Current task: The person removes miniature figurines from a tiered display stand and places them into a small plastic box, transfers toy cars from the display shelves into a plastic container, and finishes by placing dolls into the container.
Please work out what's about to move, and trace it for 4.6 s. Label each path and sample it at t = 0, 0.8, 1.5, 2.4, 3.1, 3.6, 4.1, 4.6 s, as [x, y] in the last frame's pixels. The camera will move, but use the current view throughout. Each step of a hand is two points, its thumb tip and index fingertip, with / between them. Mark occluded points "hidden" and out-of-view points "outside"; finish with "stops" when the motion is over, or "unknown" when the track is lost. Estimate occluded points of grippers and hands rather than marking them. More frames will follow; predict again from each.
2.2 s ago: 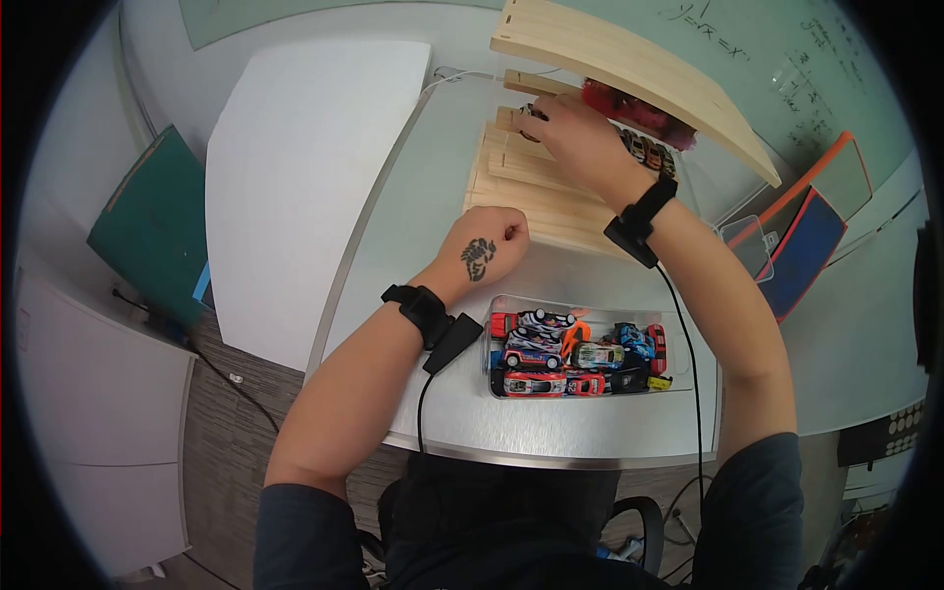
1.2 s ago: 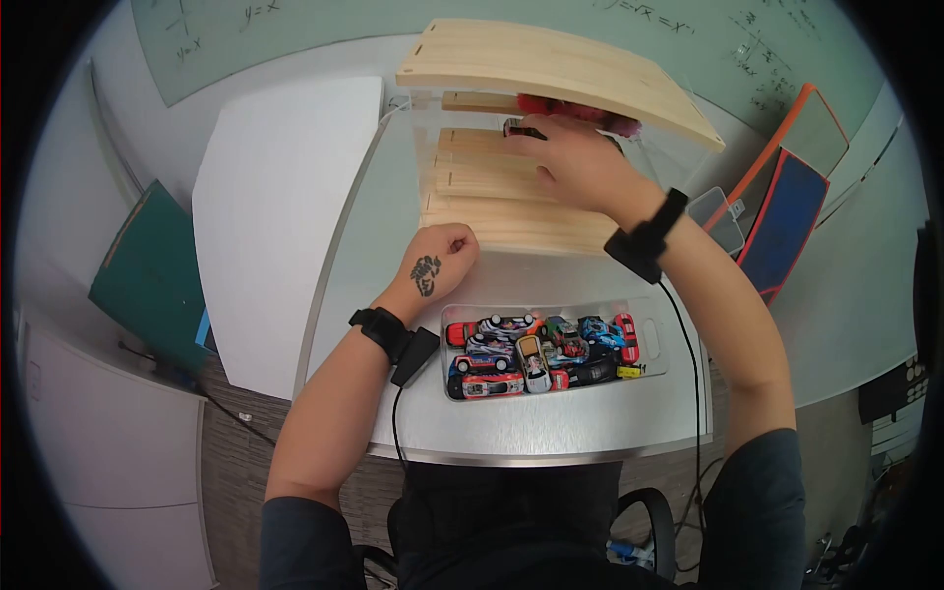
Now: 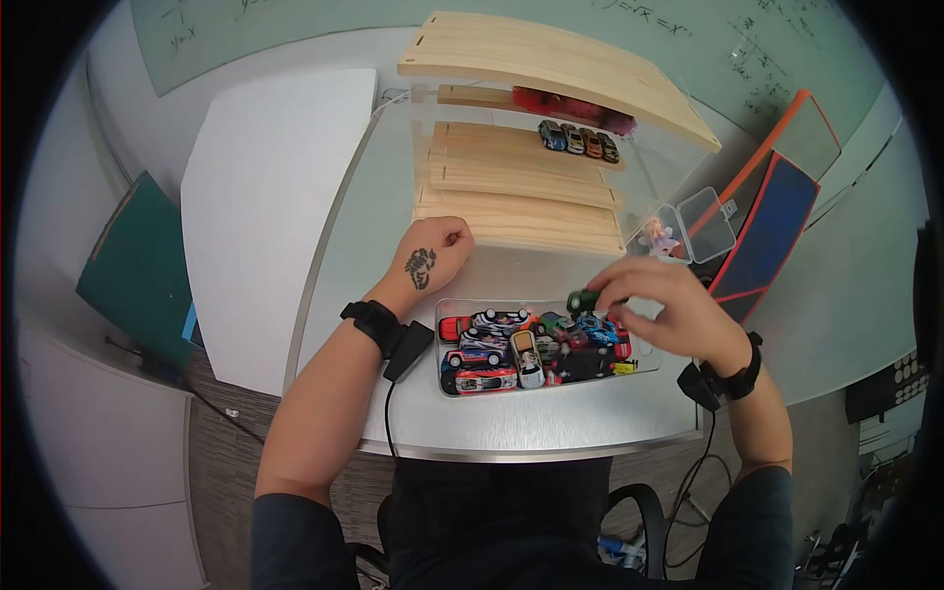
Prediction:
green toy car: [583, 301] [597, 326] stops
blue toy car: [552, 136] [552, 136] [552, 136] [549, 132] [513, 270] stops
red, white and yellow toy car: [574, 140] [569, 144] [573, 146] [506, 162] [506, 162] [510, 165] [486, 229] [436, 258]
orange toy car with black underside: [593, 143] [591, 148] [590, 154] [525, 296] stops
black and yellow toy car: [609, 147] [609, 147] [609, 147] [609, 147] [609, 147] [609, 147] [609, 147] [584, 283]
left hand: [463, 242]/[464, 250] [463, 241]/[464, 251] [464, 240]/[465, 249] [463, 240]/[463, 249] [460, 238]/[465, 241] [497, 179]/[515, 153] [491, 242]/[487, 225] [452, 250]/[459, 235]
right hand: [622, 314]/[602, 302] [582, 170]/[561, 127] [597, 160]/[574, 130] [549, 171]/[540, 148] [602, 260]/[589, 256] [598, 286]/[587, 266] [598, 273]/[590, 264] [603, 280]/[595, 269]

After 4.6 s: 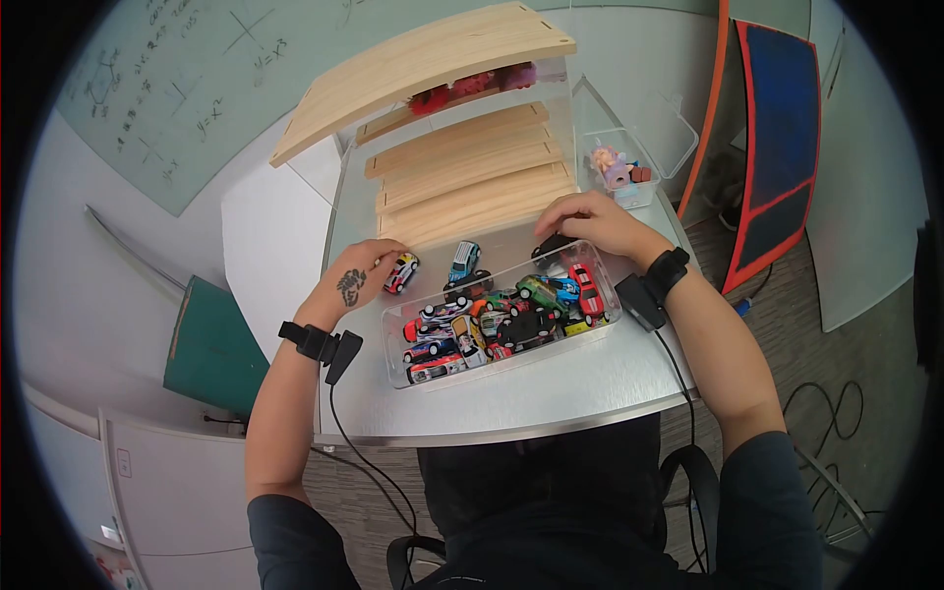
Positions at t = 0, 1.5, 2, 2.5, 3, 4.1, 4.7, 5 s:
blue toy car: [463, 261] [454, 255] [433, 269] [409, 246] [457, 340] stops
red, white and yellow toy car: [401, 273] [573, 305] stops
orange toy car with black underside: [468, 285] [468, 285] [436, 287] [388, 292] [401, 341] stops
black and yellow toy car: [553, 246] [517, 250] [516, 242] [517, 243] [521, 247] [523, 218] [595, 293] [595, 293]
left hand: [398, 264]/[405, 248] [457, 284]/[469, 247] [435, 297]/[441, 273] [395, 280]/[407, 264] [413, 299]/[415, 293] [520, 229]/[516, 206] [540, 207]/[530, 198] [444, 120]/[439, 83]
right hand: [553, 239]/[542, 230] [547, 260]/[538, 238] [542, 255]/[537, 235] [543, 254]/[538, 235] [540, 244]/[537, 231] [543, 213]/[534, 212] [544, 217]/[532, 210] [545, 220]/[534, 219]

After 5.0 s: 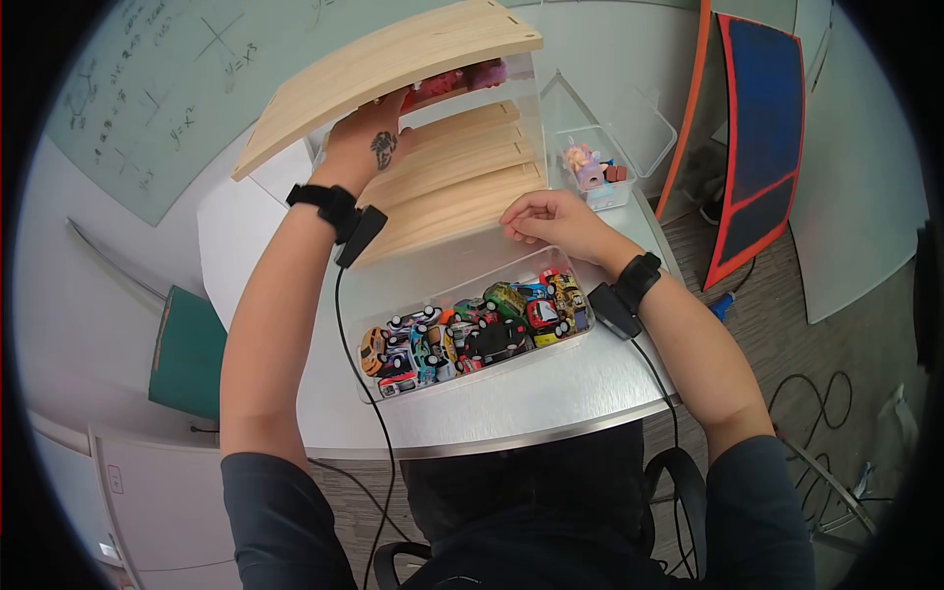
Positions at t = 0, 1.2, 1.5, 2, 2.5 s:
doll in red dress: [411, 97] [392, 290] stops
doll in purple dress: [485, 75] [485, 75] [485, 75] [497, 77] [509, 210]
left hand: [410, 123]/[404, 85] [449, 97]/[447, 88] [477, 168]/[473, 168] [490, 82]/[489, 76] [477, 205]/[483, 193]
right hand: [515, 224]/[504, 223] [517, 222]/[505, 224] [522, 198]/[506, 193] [518, 225]/[498, 203] [523, 189]/[512, 186]

